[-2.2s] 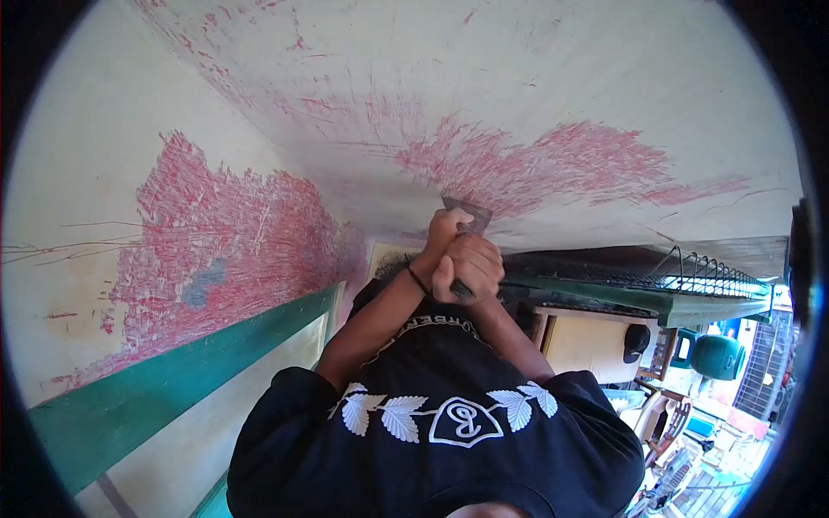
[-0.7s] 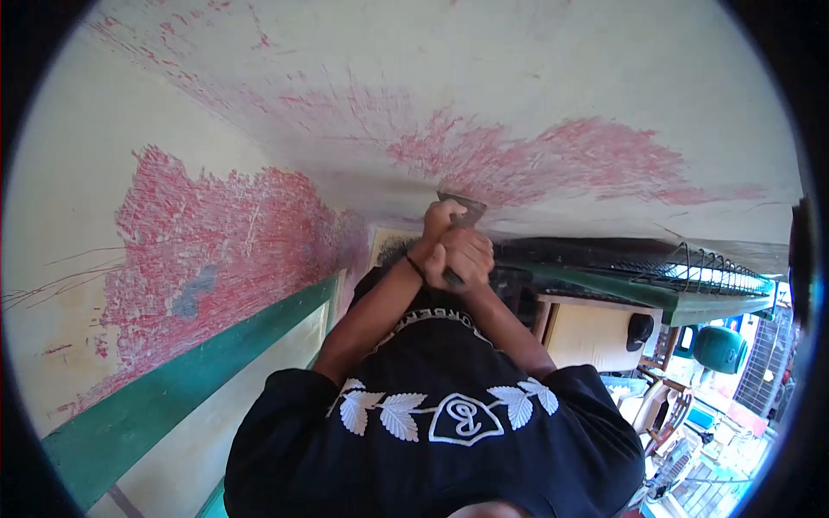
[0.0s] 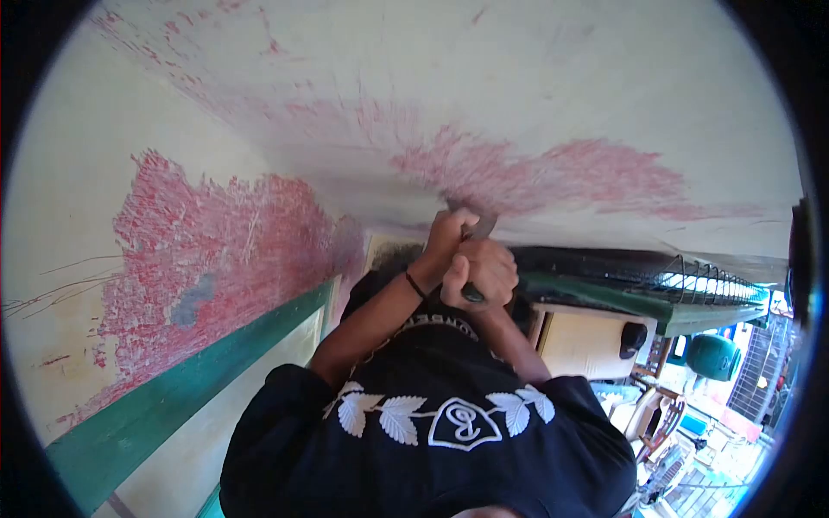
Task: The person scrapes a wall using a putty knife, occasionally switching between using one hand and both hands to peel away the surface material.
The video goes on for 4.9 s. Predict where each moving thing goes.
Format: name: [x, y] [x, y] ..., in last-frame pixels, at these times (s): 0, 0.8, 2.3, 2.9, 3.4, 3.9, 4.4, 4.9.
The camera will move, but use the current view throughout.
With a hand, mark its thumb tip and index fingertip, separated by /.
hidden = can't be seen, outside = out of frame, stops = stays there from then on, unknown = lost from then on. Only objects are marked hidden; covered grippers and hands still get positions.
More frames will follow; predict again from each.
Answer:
wide metal putty knife with black and orange handle: [478, 231] [477, 227] [469, 227] [474, 225] [463, 222] [462, 224] [466, 228] [470, 231]
right hand: [457, 253]/[463, 268] [466, 252]/[464, 262] [455, 251]/[454, 262] [457, 246]/[457, 258] [456, 251]/[451, 258] [451, 250]/[449, 256] [441, 249]/[442, 256] [451, 257]/[449, 265]

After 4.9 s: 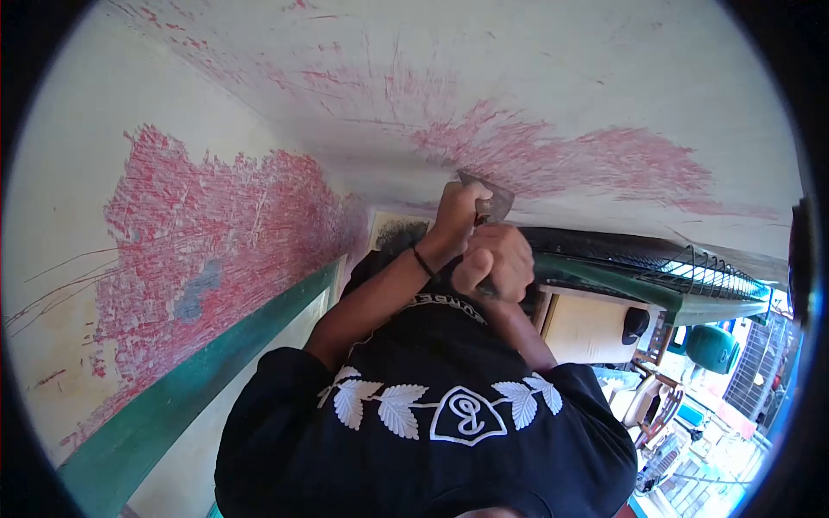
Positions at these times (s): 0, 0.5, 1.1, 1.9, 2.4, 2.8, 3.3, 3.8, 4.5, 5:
wide metal putty knife with black and orange handle: [491, 212] [494, 214] [485, 218] [499, 275] [491, 361] [542, 359] [517, 298] [524, 205] [519, 207] [522, 211]
left hand: [485, 188]/[482, 204] [484, 182]/[479, 200] [476, 193]/[475, 204] [482, 225]/[471, 240] [437, 273]/[444, 289] [523, 348]/[528, 343] [515, 269]/[517, 261] [531, 155]/[540, 170] [524, 160]/[532, 177] [533, 162]/[537, 177]
right hand: [476, 240]/[474, 248] [480, 232]/[476, 238] [459, 248]/[461, 258] [565, 280]/[552, 295] [560, 371]/[548, 388] [587, 369]/[573, 381] [501, 338]/[531, 309] [501, 262]/[541, 222] [499, 269]/[535, 227] [499, 267]/[541, 231]

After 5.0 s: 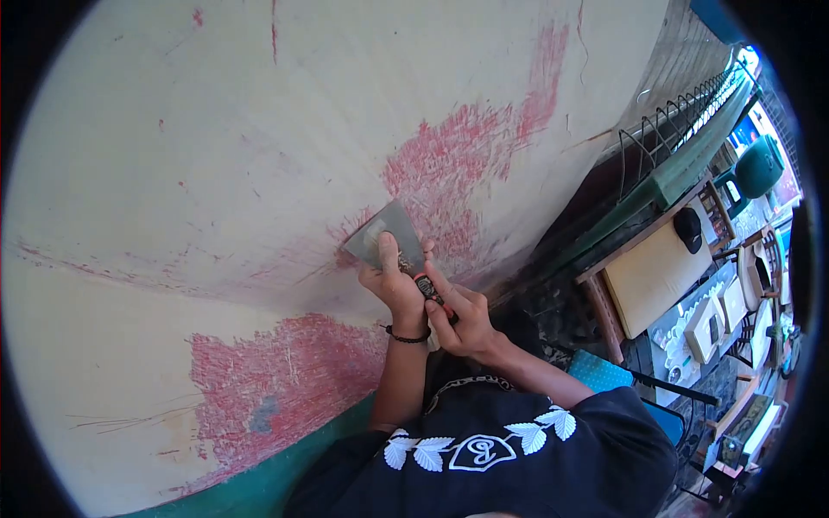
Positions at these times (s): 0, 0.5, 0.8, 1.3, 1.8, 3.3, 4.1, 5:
wide metal putty knife with black and orange handle: [407, 263] [406, 264] [406, 261] [394, 249] [386, 249] [395, 271] [379, 245] [378, 248]
left hand: [379, 233]/[401, 234] [380, 235]/[400, 236] [373, 230]/[392, 230] [360, 220]/[383, 217] [357, 219]/[381, 220] [365, 230]/[381, 226] [346, 205]/[365, 204] [343, 210]/[366, 207]
right hand: [432, 305]/[431, 263] [435, 302]/[431, 261] [434, 295]/[430, 257] [426, 293]/[421, 250] [419, 298]/[416, 251] [429, 313]/[428, 267] [427, 303]/[419, 246] [424, 312]/[415, 253]

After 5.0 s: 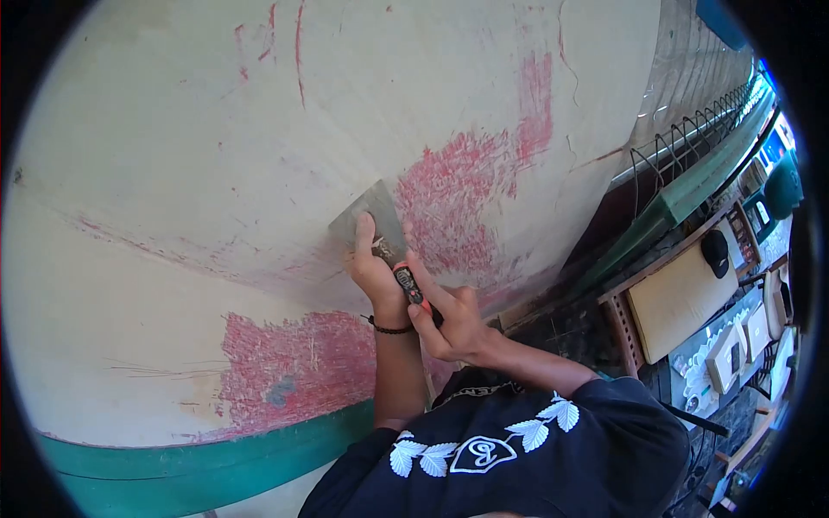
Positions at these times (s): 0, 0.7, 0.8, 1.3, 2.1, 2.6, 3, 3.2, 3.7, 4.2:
wide metal putty knife with black and orange handle: [389, 251] [394, 253] [389, 244] [385, 245] [373, 228] [374, 238] [363, 221] stops
left hand: [362, 218]/[382, 217] [362, 216]/[382, 216] [355, 210]/[378, 209] [351, 205]/[373, 205] [337, 196]/[364, 191] [337, 198]/[367, 193] [327, 189]/[356, 182] [322, 181]/[352, 176] [319, 181]/[348, 173] [319, 177]/[348, 168]
right hand: [423, 308]/[418, 257] [425, 307]/[420, 254] [421, 299]/[417, 245] [423, 301]/[416, 246] [415, 293]/[405, 228] [417, 302]/[409, 239] [413, 287]/[402, 223] [410, 293]/[400, 229] [412, 293]/[401, 228] [406, 289]/[394, 220]

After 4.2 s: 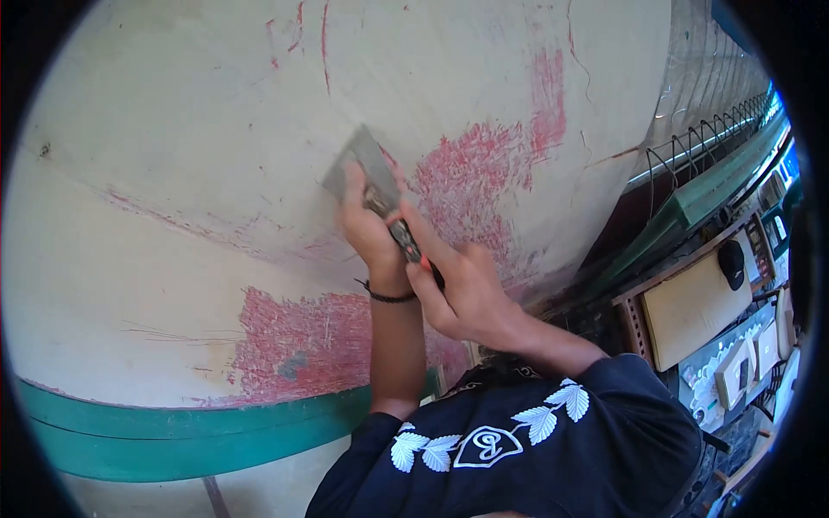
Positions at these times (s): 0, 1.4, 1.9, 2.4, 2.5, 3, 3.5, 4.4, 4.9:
wide metal putty knife with black and orange handle: [383, 205] [419, 233] [419, 239] [408, 222] [415, 233] [406, 219] [411, 225] [394, 202] [404, 217]
left hand: [342, 159]/[369, 153] [390, 198]/[407, 197] [395, 206]/[411, 208] [375, 190]/[389, 186] [382, 202]/[398, 195] [374, 186]/[395, 181] [380, 191]/[393, 188] [358, 164]/[373, 155] [369, 176]/[387, 167]
right hand: [417, 265]/[409, 200] [450, 275]/[444, 230] [445, 286]/[443, 237] [441, 274]/[437, 225] [447, 282]/[443, 234] [442, 278]/[437, 225] [438, 271]/[435, 218] [432, 258]/[426, 202] [439, 267]/[433, 210]

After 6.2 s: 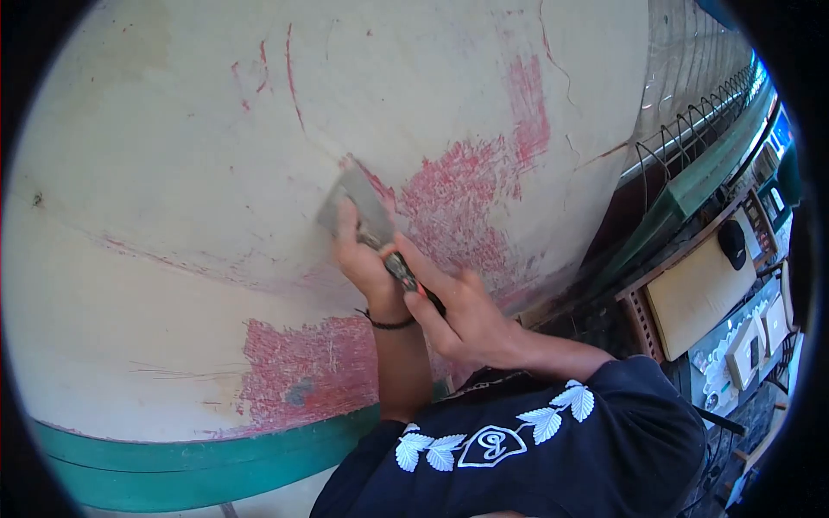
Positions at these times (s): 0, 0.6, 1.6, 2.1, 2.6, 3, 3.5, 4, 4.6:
wide metal putty knife with black and orange handle: [377, 238] [386, 244] [380, 234] [389, 244] [376, 232] [400, 245] [387, 237] [407, 246] [401, 246]
left hand: [335, 203]/[355, 192] [346, 202]/[366, 194] [341, 192]/[361, 180] [346, 201]/[368, 189] [341, 206]/[364, 198] [355, 215]/[373, 209] [350, 216]/[371, 213] [365, 217]/[384, 214] [362, 213]/[375, 205]
right hand: [416, 297]/[406, 238] [421, 299]/[414, 242] [420, 294]/[410, 239] [425, 290]/[415, 236] [425, 292]/[410, 239] [437, 290]/[426, 233] [436, 286]/[422, 233] [442, 282]/[429, 234] [437, 294]/[426, 243]

